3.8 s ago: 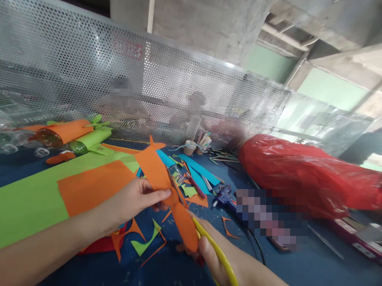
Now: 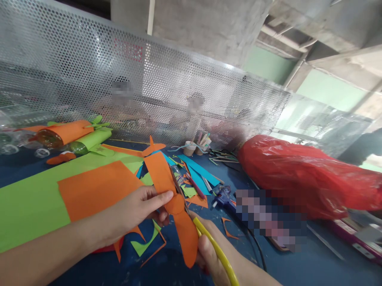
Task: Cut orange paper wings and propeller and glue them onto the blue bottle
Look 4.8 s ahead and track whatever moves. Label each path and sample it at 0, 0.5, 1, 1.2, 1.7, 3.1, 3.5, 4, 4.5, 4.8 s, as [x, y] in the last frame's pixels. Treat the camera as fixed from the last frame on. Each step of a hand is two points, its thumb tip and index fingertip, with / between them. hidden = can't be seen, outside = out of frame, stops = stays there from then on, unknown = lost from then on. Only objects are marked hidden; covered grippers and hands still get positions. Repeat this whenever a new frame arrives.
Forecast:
left hand: [174, 191]/[165, 214] [174, 189]/[166, 205] [169, 178]/[172, 194] [169, 179]/[168, 193] [173, 184]/[171, 200] [175, 189]/[173, 209] [176, 188]/[175, 205] [177, 187]/[174, 200] [171, 183]/[171, 193] [169, 181]/[168, 192]
right hand: [199, 237]/[171, 229] [197, 234]/[175, 226] [197, 231]/[187, 240] [194, 233]/[178, 239] [200, 239]/[172, 231] unknown

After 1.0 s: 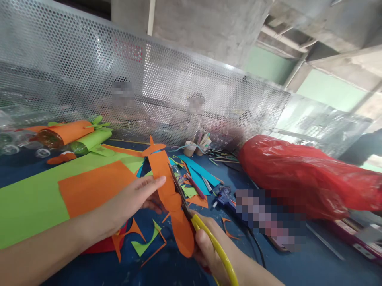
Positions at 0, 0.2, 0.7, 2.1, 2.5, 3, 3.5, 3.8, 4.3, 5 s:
left hand: [169, 178]/[172, 195] [169, 180]/[168, 193] [173, 185]/[171, 200] [175, 189]/[174, 209] [177, 188]/[175, 205] [177, 187]/[174, 200] [171, 183]/[171, 193] [170, 182]/[168, 192] [167, 180]/[167, 190] [166, 177]/[165, 189]
right hand: [197, 231]/[187, 240] [194, 233]/[178, 239] [200, 239]/[172, 231] unknown

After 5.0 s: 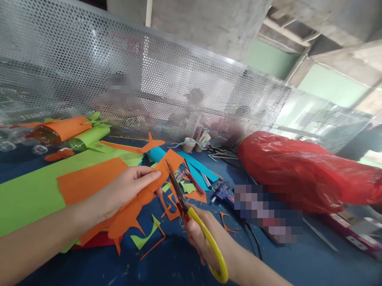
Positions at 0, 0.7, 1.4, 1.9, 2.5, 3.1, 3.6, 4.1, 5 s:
left hand: [164, 173]/[164, 184] [158, 178]/[162, 171] [166, 184]/[170, 193] [163, 178]/[162, 186] [168, 185]/[166, 200] [170, 185]/[168, 203] [169, 186]/[167, 205] [170, 186]/[167, 201] [165, 180]/[163, 196]
right hand: [187, 221]/[188, 231] [190, 193]/[181, 227] [190, 221]/[181, 244] [188, 232]/[181, 237] [200, 240]/[170, 236] [202, 247]/[170, 238] [198, 239]/[179, 237] unknown

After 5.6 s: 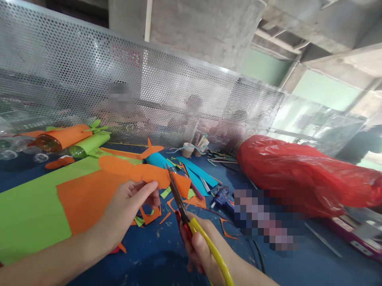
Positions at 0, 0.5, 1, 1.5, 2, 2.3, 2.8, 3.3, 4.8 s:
left hand: [160, 181]/[159, 194] [156, 177]/[155, 190] [155, 175]/[153, 186] [154, 175]/[152, 186] [158, 176]/[158, 186] [159, 176]/[157, 188] [163, 181]/[161, 196] [168, 189]/[164, 204] [168, 189]/[161, 207]
right hand: [192, 232]/[185, 243] [190, 231]/[183, 244] [187, 233]/[184, 246] [186, 234]/[184, 249] [184, 237]/[185, 250] [183, 237]/[185, 250] [199, 258]/[178, 255] unknown

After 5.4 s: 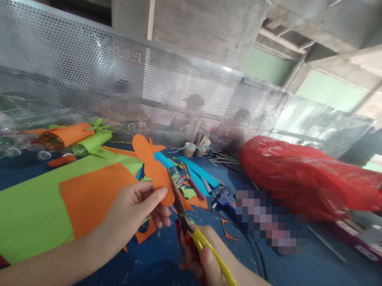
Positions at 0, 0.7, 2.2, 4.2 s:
left hand: [170, 189]/[163, 205] [166, 184]/[161, 196] [163, 181]/[162, 196] [171, 191]/[169, 205]
right hand: [203, 248]/[190, 259] [199, 243]/[189, 256] [196, 241]/[189, 256] [196, 243]/[183, 252]

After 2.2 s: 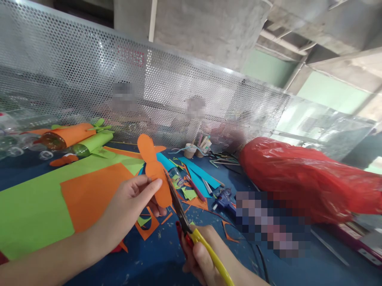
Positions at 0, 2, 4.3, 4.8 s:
left hand: [165, 181]/[163, 196] [173, 192]/[171, 205] [166, 181]/[163, 194] [175, 190]/[170, 203]

